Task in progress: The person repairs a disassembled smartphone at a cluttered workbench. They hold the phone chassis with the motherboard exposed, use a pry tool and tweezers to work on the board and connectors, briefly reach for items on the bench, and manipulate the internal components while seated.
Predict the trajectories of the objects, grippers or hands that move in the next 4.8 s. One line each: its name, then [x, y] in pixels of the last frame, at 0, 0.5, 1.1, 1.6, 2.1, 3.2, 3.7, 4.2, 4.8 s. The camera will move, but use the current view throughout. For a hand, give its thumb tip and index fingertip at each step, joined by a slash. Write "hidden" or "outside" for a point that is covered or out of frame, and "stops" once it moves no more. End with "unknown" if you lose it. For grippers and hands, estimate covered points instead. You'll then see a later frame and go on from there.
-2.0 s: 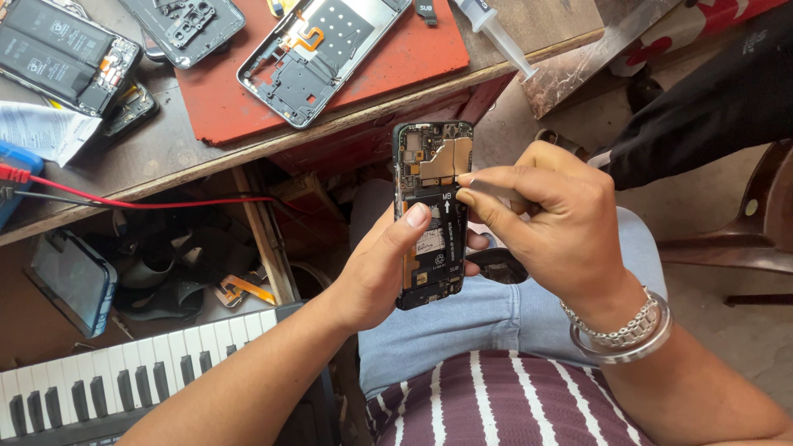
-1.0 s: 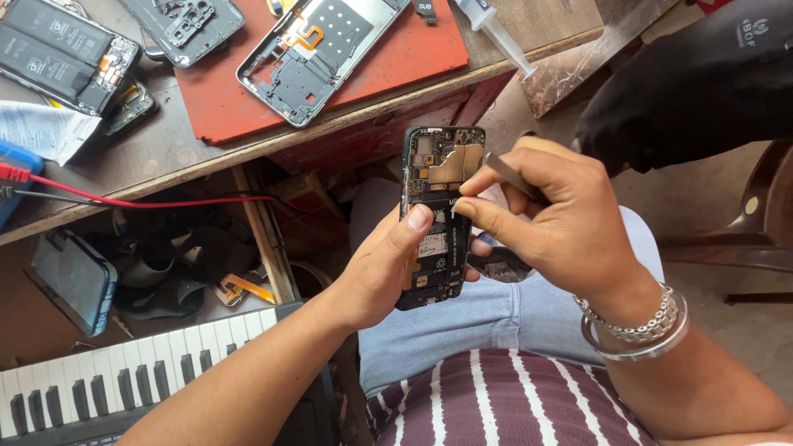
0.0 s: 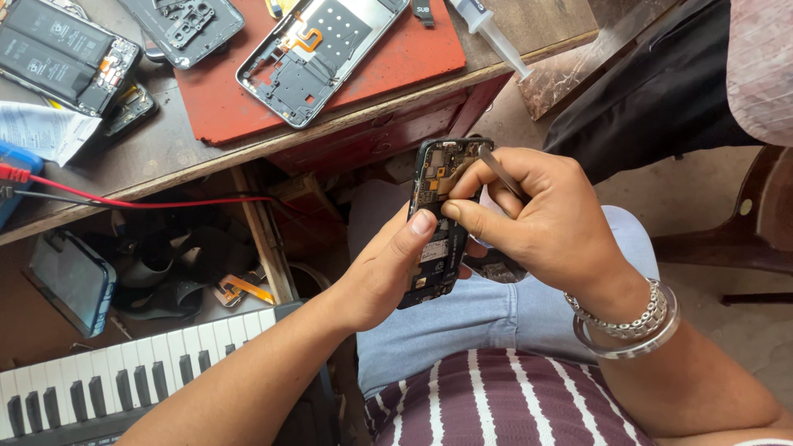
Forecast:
black phone chassis with battery: [440, 224] [438, 227] [428, 221] [428, 226] [439, 236] stops
phone motherboard with metal shields: [449, 170] [449, 170] [434, 164] [434, 171] [452, 184] [454, 188] [455, 185] [447, 187] [437, 184]
long metal tweezers: [506, 177] [502, 189] [627, 149] [587, 174] [567, 162] [568, 150] [581, 167] [500, 155] [478, 161]
left hand: [420, 212]/[465, 194] [409, 207]/[466, 201] [385, 186]/[465, 179] [382, 179]/[468, 184] [400, 189]/[482, 198] [409, 197]/[479, 210] [403, 191]/[478, 204] [409, 188]/[474, 209] [416, 193]/[478, 212]
right hand: [452, 211]/[456, 199] [452, 215]/[461, 201] [666, 112]/[589, 165] [552, 177]/[538, 160] [519, 175]/[516, 155] [519, 162]/[510, 154] [520, 160]/[511, 141] [445, 162]/[467, 156] [443, 169]/[457, 163]

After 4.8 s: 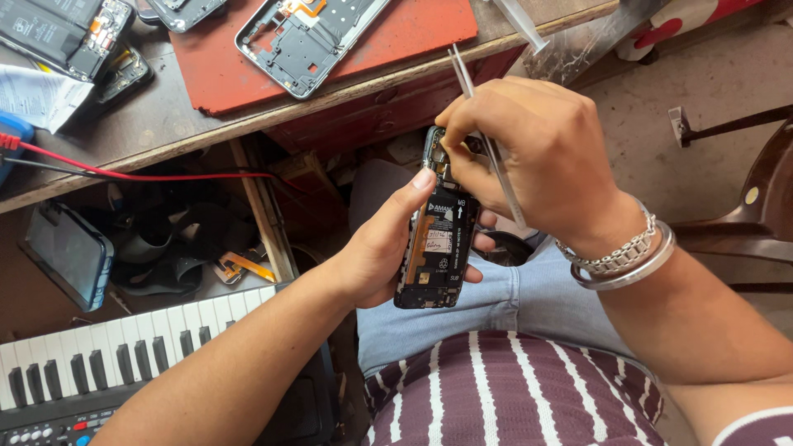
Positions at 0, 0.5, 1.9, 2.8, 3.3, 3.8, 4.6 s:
black phone chassis with battery: [441, 222] [438, 214] [454, 229] [470, 259] [466, 254] [469, 258] [492, 281]
phone motherboard with metal shields: [444, 161] [441, 154] [459, 249] [482, 305] [479, 299] [478, 303] [516, 339]
long metal tweezers: [487, 138] [494, 137] [606, 271] [575, 364] [574, 355] [567, 357] [652, 414]
left hand: [421, 171]/[483, 193] [416, 164]/[477, 185] [412, 239]/[486, 225] [421, 313]/[485, 243] [419, 296]/[490, 229] [418, 308]/[486, 244] [433, 353]/[489, 260]
right hand: [449, 146]/[465, 139] [451, 142]/[465, 133] [498, 284]/[560, 275] [523, 390]/[535, 392] [523, 390]/[534, 386] [520, 395]/[527, 392] [581, 380]/[592, 396]

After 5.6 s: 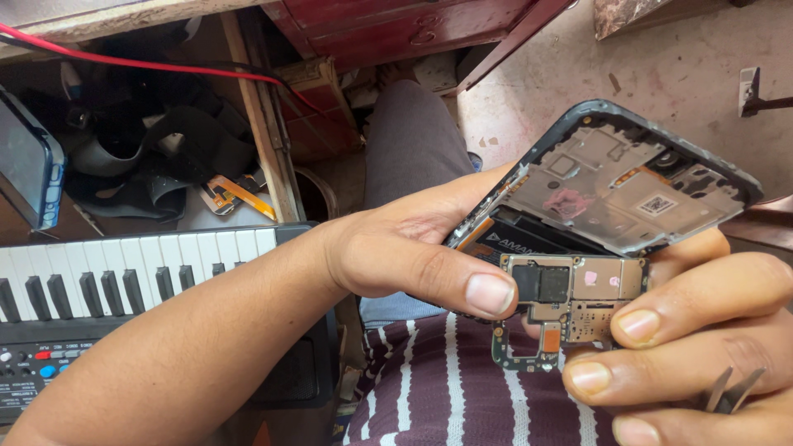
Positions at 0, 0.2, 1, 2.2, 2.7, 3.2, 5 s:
phone motherboard with metal shields: [570, 300] [571, 300] [564, 312] [564, 306] [564, 305] [559, 306] [554, 304]
long metal tweezers: [729, 395] [731, 397] [708, 412] [715, 400] [712, 397] [698, 397] [695, 394]
left hand: [492, 297]/[570, 208] [490, 295]/[562, 214] [480, 313]/[558, 217] [486, 305]/[563, 203] stops
right hand: [612, 289]/[616, 287] [624, 301]/[634, 307] [571, 384]/[615, 416] [609, 418]/[637, 425] [608, 407]/[637, 417] [603, 390]/[630, 415] [611, 411]/[629, 421]

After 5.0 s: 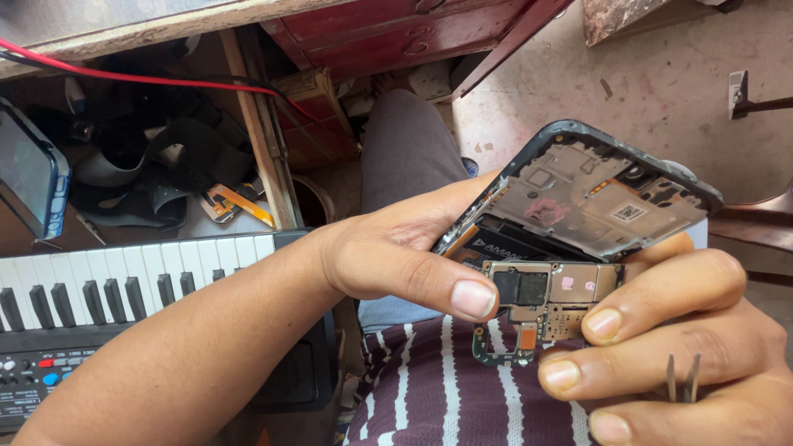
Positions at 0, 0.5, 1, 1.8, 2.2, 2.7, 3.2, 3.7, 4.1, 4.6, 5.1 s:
long metal tweezers: [682, 384] [678, 385] [675, 384] [668, 382] [663, 378] [660, 376] [660, 376] [656, 376] [656, 375] [658, 373] [664, 367]
right hand: [602, 403]/[620, 412] [597, 415]/[614, 416] [603, 425]/[611, 416] [607, 426]/[609, 416] [598, 422]/[610, 416] [595, 419]/[604, 416] [590, 421]/[606, 418] [595, 422]/[604, 419] [591, 422]/[604, 416] [602, 423]/[605, 413] [606, 427]/[610, 410]

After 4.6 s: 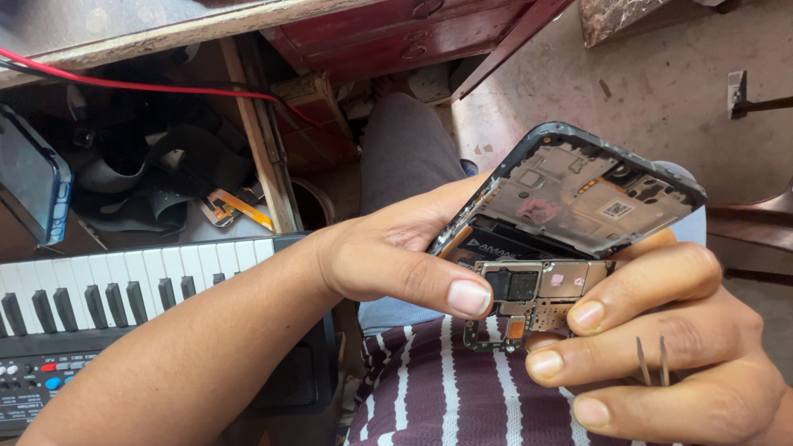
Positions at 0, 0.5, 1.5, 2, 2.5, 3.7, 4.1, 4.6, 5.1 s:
black phone chassis with battery: [538, 234] [535, 231] [530, 217] [525, 196] [523, 180] [514, 179] [507, 162] [504, 139] [511, 131]
phone motherboard with metal shields: [537, 296] [537, 295] [544, 275] [558, 233] [566, 148] [555, 127] [545, 100] [539, 70] [555, 61]
long metal tweezers: [654, 369] [660, 364] [703, 338] [746, 289] [753, 184] [714, 146] [696, 109] [674, 73] [696, 85]
left hand: [474, 308]/[559, 215] [477, 300]/[563, 215] [473, 264]/[555, 201] [487, 216]/[561, 173] [504, 159]/[582, 161] [517, 155]/[575, 137] [508, 116]/[568, 117] [510, 75]/[568, 85] [519, 64]/[579, 82]
right hand: [600, 419]/[603, 410] [604, 423]/[608, 407] [571, 352]/[640, 382] [584, 274]/[666, 292] [628, 162]/[706, 174] [598, 133]/[662, 140] [582, 114]/[648, 84] [593, 79]/[632, 32] [620, 82]/[655, 43]

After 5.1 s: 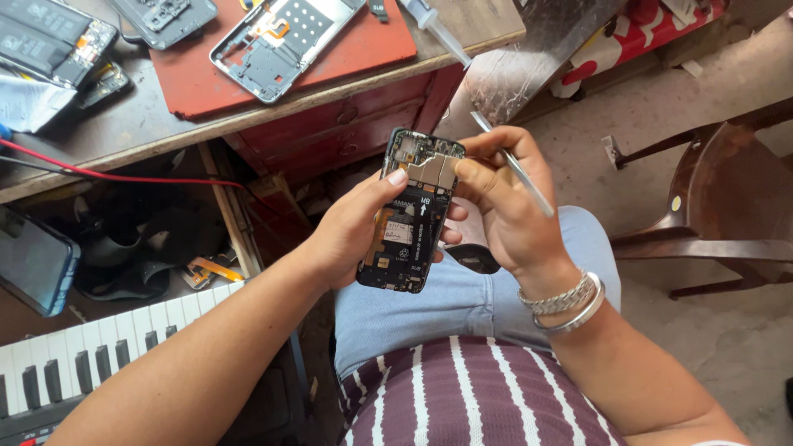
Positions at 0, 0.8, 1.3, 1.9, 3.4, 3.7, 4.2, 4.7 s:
black phone chassis with battery: [411, 211] [401, 213] [402, 212] [393, 217] [399, 225] [398, 228] [400, 231] [394, 234]
phone motherboard with metal shields: [426, 162] [415, 166] [414, 169] [402, 172] [412, 187] [411, 189] [412, 194] [407, 194]
long metal tweezers: [513, 164] [502, 175] [499, 163] [495, 177] [498, 169] [498, 173] [498, 179] [494, 180]
left hand: [400, 168]/[449, 173] [395, 173]/[430, 168] [390, 179]/[429, 167] [382, 183]/[411, 169] [389, 188]/[424, 186] [387, 192]/[420, 181] [386, 184]/[422, 185] [377, 182]/[418, 189]
right hand: [469, 169]/[483, 144] [449, 168]/[471, 160] [452, 166]/[470, 148] [440, 182]/[467, 158] [436, 182]/[464, 156] [439, 181]/[464, 160] [437, 189]/[460, 167] [429, 190]/[456, 170]

